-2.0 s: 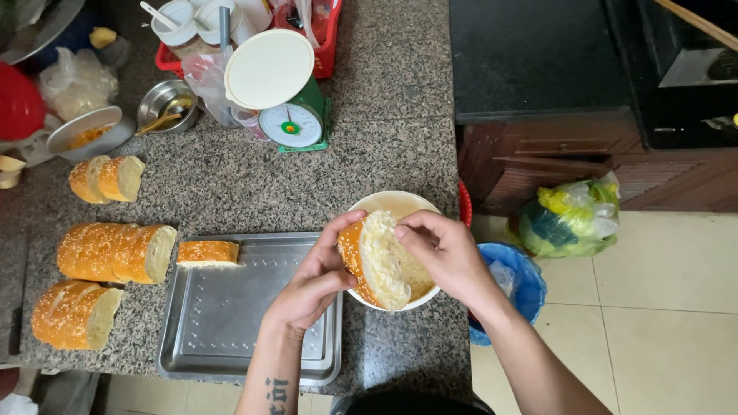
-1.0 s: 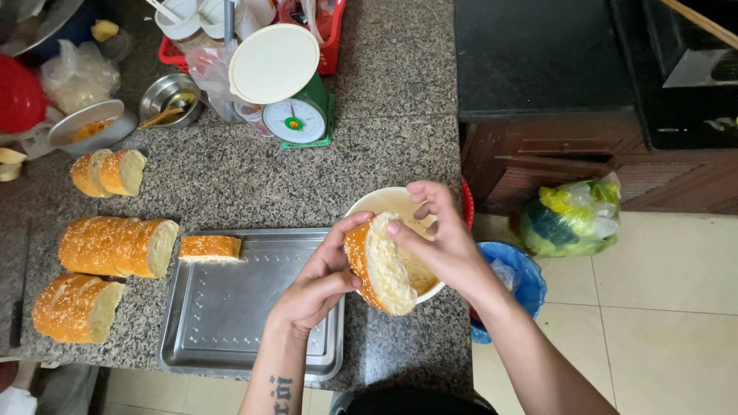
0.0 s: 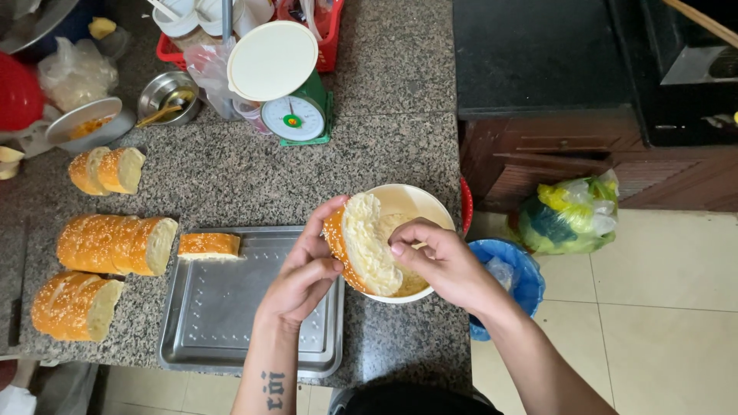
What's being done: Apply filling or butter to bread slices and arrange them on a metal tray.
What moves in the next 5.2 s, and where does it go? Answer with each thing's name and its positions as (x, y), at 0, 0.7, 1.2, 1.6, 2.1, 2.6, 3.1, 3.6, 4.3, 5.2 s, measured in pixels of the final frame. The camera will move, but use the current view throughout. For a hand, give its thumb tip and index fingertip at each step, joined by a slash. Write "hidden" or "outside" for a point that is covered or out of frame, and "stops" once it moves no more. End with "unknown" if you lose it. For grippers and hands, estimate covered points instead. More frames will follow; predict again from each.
sesame bread slice: (361, 244) (369, 228) (425, 232) (407, 219) (416, 237) (422, 239) (417, 224) (375, 237) (354, 237) (342, 257)
left hand: (337, 267)/(342, 196) (357, 262)/(334, 199) (430, 296)/(417, 179) (401, 254)/(417, 184) (419, 271)/(417, 233) (419, 267)/(423, 224) (415, 255)/(420, 203) (356, 261)/(358, 184) (335, 259)/(333, 189) (321, 294)/(323, 212)
right hand: (398, 248)/(390, 249) (378, 269)/(393, 215) (448, 230)/(428, 200) (480, 194)/(473, 176) (504, 189)/(501, 183) (508, 189)/(502, 183) (508, 195)/(501, 190) (427, 221)/(421, 195) (423, 253)/(420, 249) (360, 274)/(335, 236)

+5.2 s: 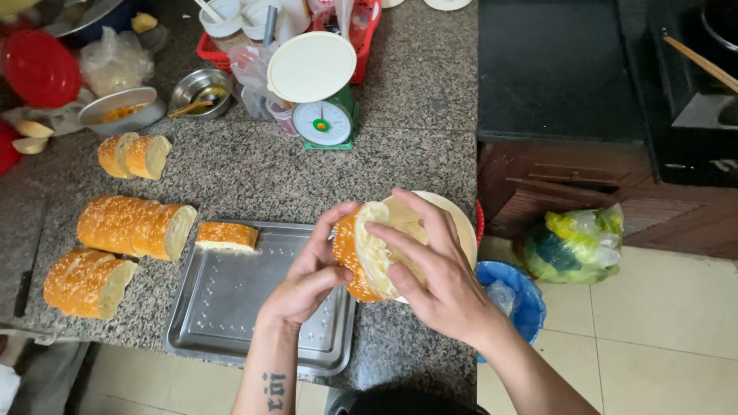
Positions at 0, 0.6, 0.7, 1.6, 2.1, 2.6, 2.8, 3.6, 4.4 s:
sesame bread slice: (366, 252) (280, 262) (258, 258) (277, 235) (280, 233) (277, 238) stops
sesame bread slice: (172, 232) (172, 232) (172, 232) (172, 232) (172, 232) (172, 232) (165, 215) (183, 209) (423, 225)
left hand: (345, 285)/(354, 207) (252, 298)/(245, 223) (229, 292)/(214, 226) (253, 248)/(244, 232) (207, 245)/(194, 221) (134, 221)/(155, 247) (140, 213)/(157, 242) (113, 201)/(95, 182) (424, 258)/(438, 185)
right hand: (390, 266)/(369, 229) (303, 262)/(294, 227) (291, 258)/(287, 223) (288, 230)/(300, 234) (290, 226)/(304, 230) (269, 205)/(277, 205) (272, 202)/(275, 200) (243, 220)/(254, 189) (517, 219)/(514, 204)

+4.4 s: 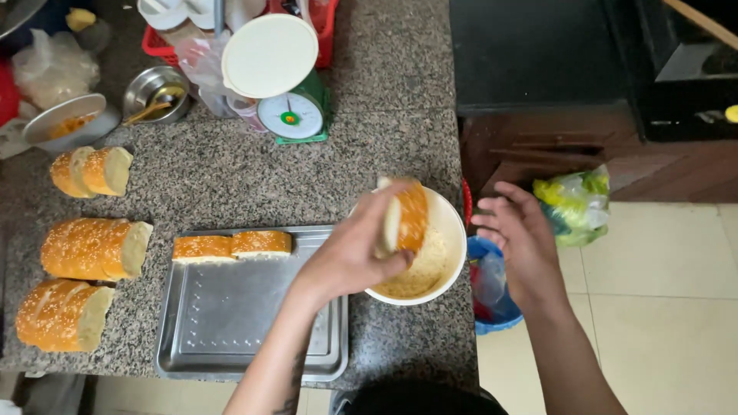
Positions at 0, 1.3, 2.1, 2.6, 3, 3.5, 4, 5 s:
sesame bread slice: (405, 219) (414, 222) (394, 248) (387, 248) (365, 239) (355, 236) (359, 237) (379, 251)
left hand: (407, 258)/(414, 177) (420, 254)/(420, 197) (377, 264)/(385, 192) (368, 269)/(375, 198) (345, 262)/(349, 192) (333, 263)/(335, 191) (338, 265)/(339, 191) (353, 277)/(355, 206)
right hand: (503, 206)/(499, 188) (516, 204)/(505, 197) (429, 207)/(425, 203) (417, 246)/(412, 241) (424, 264)/(419, 249) (432, 258)/(431, 253) (413, 269)/(399, 258) (395, 255)/(411, 213)

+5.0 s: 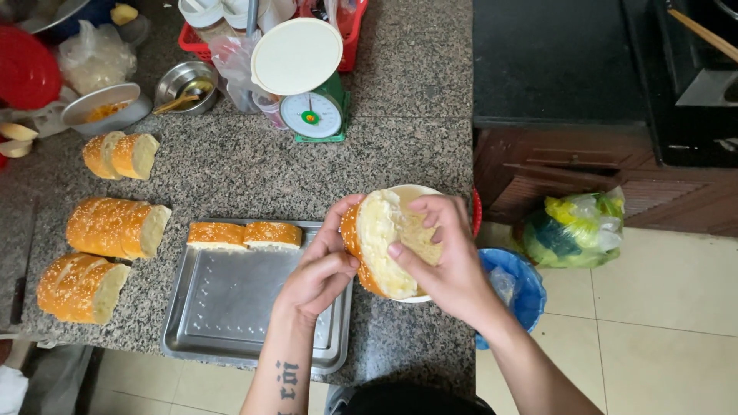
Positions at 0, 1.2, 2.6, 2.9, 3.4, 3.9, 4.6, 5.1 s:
sesame bread slice: (379, 244) (378, 229) (425, 227) (429, 237) (428, 236) (432, 241) (399, 223) (382, 232)
left hand: (352, 264)/(359, 198) (358, 262)/(344, 180) (417, 265)/(430, 191) (422, 269)/(439, 222) (420, 273)/(429, 231) (426, 275)/(431, 230) (393, 253)/(403, 183) (356, 259)/(357, 183)
right hand: (394, 245)/(412, 207) (450, 207)/(421, 204) (517, 197)/(515, 179) (516, 191)/(512, 184) (517, 195)/(509, 190) (510, 196)/(501, 191) (504, 197)/(494, 189) (420, 263)/(413, 243)

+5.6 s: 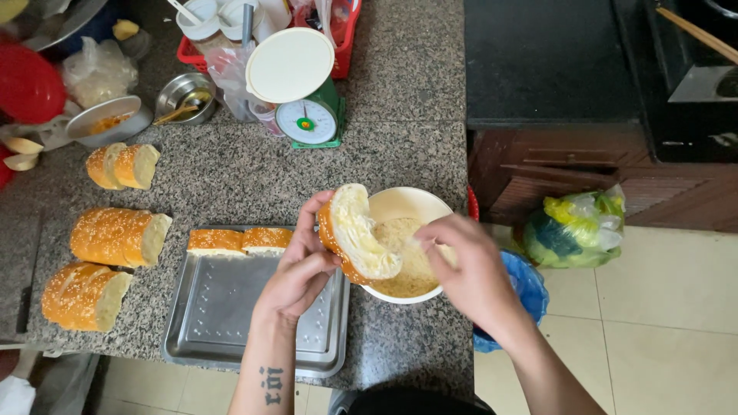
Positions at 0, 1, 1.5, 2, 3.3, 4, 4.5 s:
sesame bread slice: (357, 235) (377, 257) (273, 265) (293, 271) (332, 236) (326, 232) (326, 232)
left hand: (333, 257)/(328, 188) (351, 284)/(351, 209) (241, 301)/(213, 247) (254, 289)/(235, 263) (285, 244)/(280, 230) (244, 253)/(240, 225) (123, 256)/(136, 260)
right hand: (427, 246)/(415, 237) (396, 227)/(406, 191) (323, 261)/(331, 232) (296, 272)/(305, 261) (326, 221)/(340, 227) (321, 220)/(339, 222) (248, 207)/(259, 197)

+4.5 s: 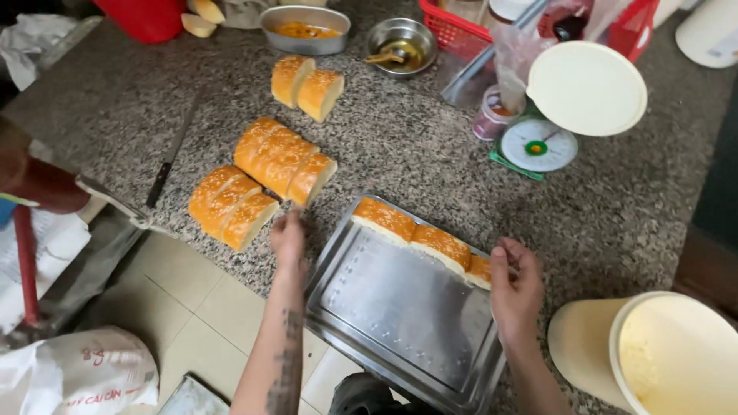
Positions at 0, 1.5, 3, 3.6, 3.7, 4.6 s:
sesame bread slice: (312, 179) (568, 314) (583, 300) (640, 355) (630, 349) (634, 362)
white plastic tub of filling: (657, 357) (657, 357) outside outside stops
left hand: (293, 212)/(293, 217) (664, 374)/(629, 306) outside outside outside/(709, 368) outside/(722, 381)
right hand: (498, 256)/(503, 245) outside/(716, 350) outside outside outside outside

